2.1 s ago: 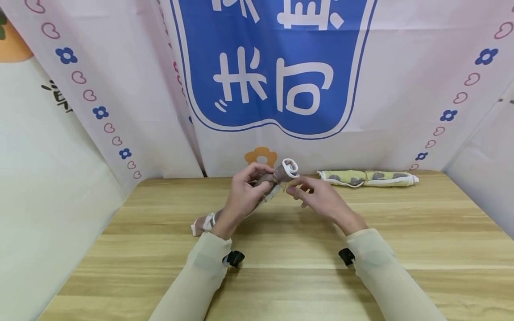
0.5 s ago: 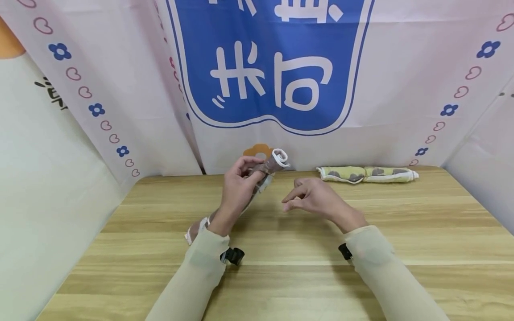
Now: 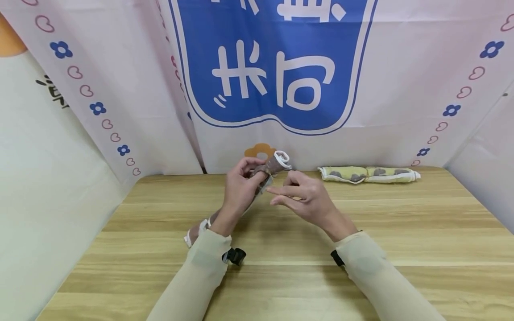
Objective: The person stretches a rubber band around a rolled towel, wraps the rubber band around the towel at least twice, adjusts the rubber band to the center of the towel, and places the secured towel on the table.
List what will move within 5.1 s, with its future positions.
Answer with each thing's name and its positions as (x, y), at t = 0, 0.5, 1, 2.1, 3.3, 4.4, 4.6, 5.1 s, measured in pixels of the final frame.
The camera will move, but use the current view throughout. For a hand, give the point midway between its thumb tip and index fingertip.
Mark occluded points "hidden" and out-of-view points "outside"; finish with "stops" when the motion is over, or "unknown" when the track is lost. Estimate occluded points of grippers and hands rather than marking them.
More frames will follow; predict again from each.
brown rolled towel: (247, 199) (248, 197) (243, 201) (251, 195) (253, 197) (235, 204) (240, 206) (240, 205)
yellow rubber band: (275, 177) (268, 166) (263, 167) (270, 174) (281, 175) (291, 191) (288, 193) (285, 191)
left hand: (258, 167) (254, 166) (246, 164) (253, 161) (267, 172) (283, 192) (276, 194) (273, 192)
right hand: (263, 198) (263, 185) (252, 193) (265, 179) (285, 167) (275, 195) (275, 193) (278, 190)

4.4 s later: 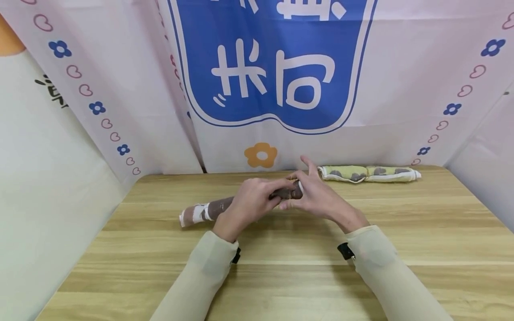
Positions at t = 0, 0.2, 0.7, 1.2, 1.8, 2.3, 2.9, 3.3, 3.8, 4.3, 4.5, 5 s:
brown rolled towel: (234, 203) (239, 205) (239, 205) (252, 206) (253, 207) (253, 211) (256, 211) (256, 212) (256, 211) (255, 211) (258, 209) (267, 210)
yellow rubber band: (291, 191) (288, 193) (285, 191) (279, 182) (278, 174) (276, 172) (277, 172) (279, 175) (281, 172) (284, 171) (287, 169) (287, 164)
left hand: (283, 192) (276, 194) (273, 191) (267, 181) (263, 172) (263, 170) (268, 171) (269, 173) (271, 170) (275, 170) (277, 168) (276, 164)
right hand: (275, 194) (275, 193) (278, 190) (282, 186) (278, 185) (276, 177) (278, 177) (276, 185) (279, 180) (283, 178) (285, 176) (286, 169)

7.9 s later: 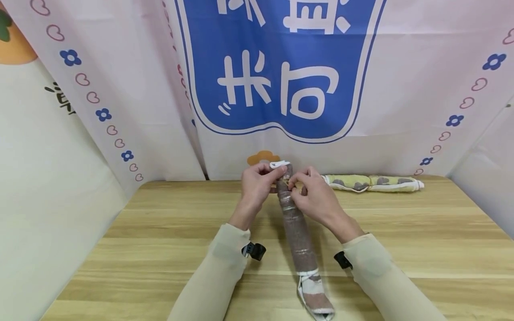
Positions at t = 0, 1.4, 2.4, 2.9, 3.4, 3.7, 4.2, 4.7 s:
brown rolled towel: (298, 234) (305, 229) (303, 227) (306, 228) (304, 221) (298, 226) (301, 231) (306, 236)

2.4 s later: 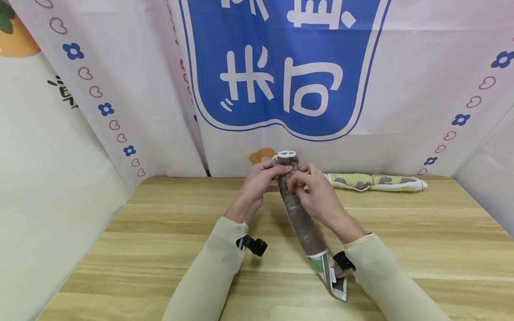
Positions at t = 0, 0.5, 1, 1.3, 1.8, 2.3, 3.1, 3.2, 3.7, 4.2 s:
brown rolled towel: (304, 225) (307, 226) (305, 219) (299, 224) (301, 229) (306, 234) (309, 234) (311, 233) (311, 224) (309, 225)

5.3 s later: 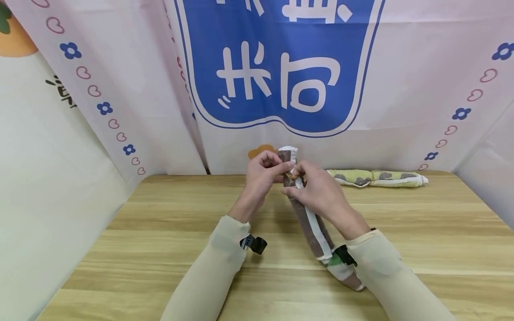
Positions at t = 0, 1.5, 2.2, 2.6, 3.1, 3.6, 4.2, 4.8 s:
brown rolled towel: (311, 222) (304, 220) (303, 220) (301, 221) (294, 220) (293, 220) (297, 216) (299, 213)

